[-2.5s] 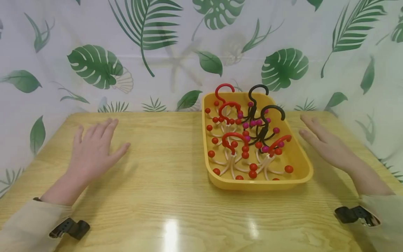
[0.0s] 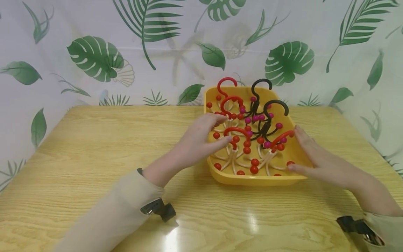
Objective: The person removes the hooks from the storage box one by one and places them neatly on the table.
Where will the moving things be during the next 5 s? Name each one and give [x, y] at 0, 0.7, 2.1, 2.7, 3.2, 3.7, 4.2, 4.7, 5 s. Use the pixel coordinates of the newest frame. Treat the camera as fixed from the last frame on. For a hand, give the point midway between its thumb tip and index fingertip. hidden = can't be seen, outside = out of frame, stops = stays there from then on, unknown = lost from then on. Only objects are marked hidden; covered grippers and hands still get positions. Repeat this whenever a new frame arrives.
cream multi-prong hanger with red hook: [234, 151] [234, 151] [234, 150] [236, 143] [218, 128] [192, 117] [181, 107] stops
left hand: [233, 129] [245, 133] [248, 133] [249, 121] [231, 99] [205, 91] [192, 84] [188, 85] [188, 85]

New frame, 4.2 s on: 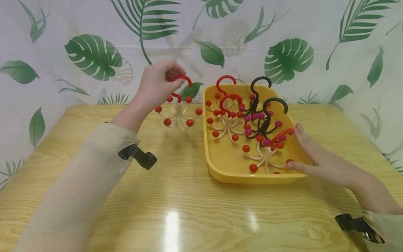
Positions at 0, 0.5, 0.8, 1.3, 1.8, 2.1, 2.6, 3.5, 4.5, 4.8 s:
left hand: [191, 82] [187, 83] [187, 83] [188, 83] [191, 84] [192, 84] [204, 81] [234, 103] [236, 96] [235, 88]

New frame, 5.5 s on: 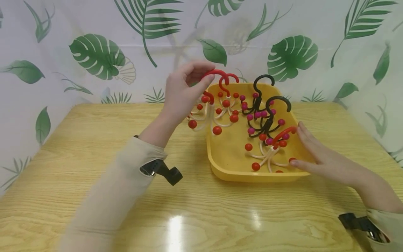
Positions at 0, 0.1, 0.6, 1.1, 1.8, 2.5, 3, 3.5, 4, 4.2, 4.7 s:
cream multi-prong hanger with red hook: [210, 106] [203, 106] [169, 105] [150, 104] [147, 103] stops
left hand: [219, 76] [212, 76] [177, 78] [157, 78] [154, 81] [154, 81] [153, 81] [151, 83] [153, 77] [167, 74] [226, 93]

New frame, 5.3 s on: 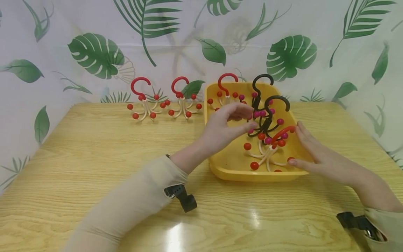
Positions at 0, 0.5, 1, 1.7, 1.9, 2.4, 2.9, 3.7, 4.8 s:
cream multi-prong hanger with red hook: [272, 148] [272, 148] [272, 148] [270, 149] [266, 147] [261, 140] [240, 130] [183, 120] [148, 123]
left hand: [256, 119] [270, 134] [280, 138] [280, 135] [279, 132] [276, 116] [254, 103] [193, 94] [156, 101]

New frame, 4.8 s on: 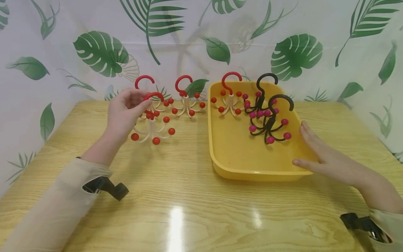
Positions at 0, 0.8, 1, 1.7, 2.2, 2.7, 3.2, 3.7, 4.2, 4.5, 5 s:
left hand: [160, 100] [153, 102] [151, 103] [148, 108] [149, 110] [149, 99] [169, 81] [217, 96] [247, 98] [260, 92] [273, 94]

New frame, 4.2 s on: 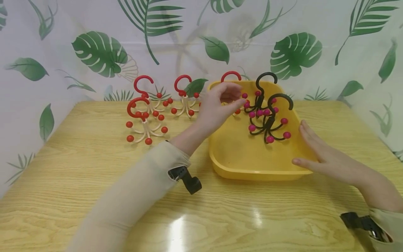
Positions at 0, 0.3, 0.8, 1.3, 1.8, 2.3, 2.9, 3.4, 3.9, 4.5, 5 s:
black multi-prong hanger with magenta balls: [271, 120] [271, 120] [271, 120] [271, 120] [271, 122] [272, 123] [256, 107] [217, 104] [187, 107] [177, 114] [183, 120]
left hand: [246, 98] [259, 92] [272, 93] [277, 102] [277, 110] [282, 103] [267, 85] [227, 77] [195, 82] [186, 94] [192, 100]

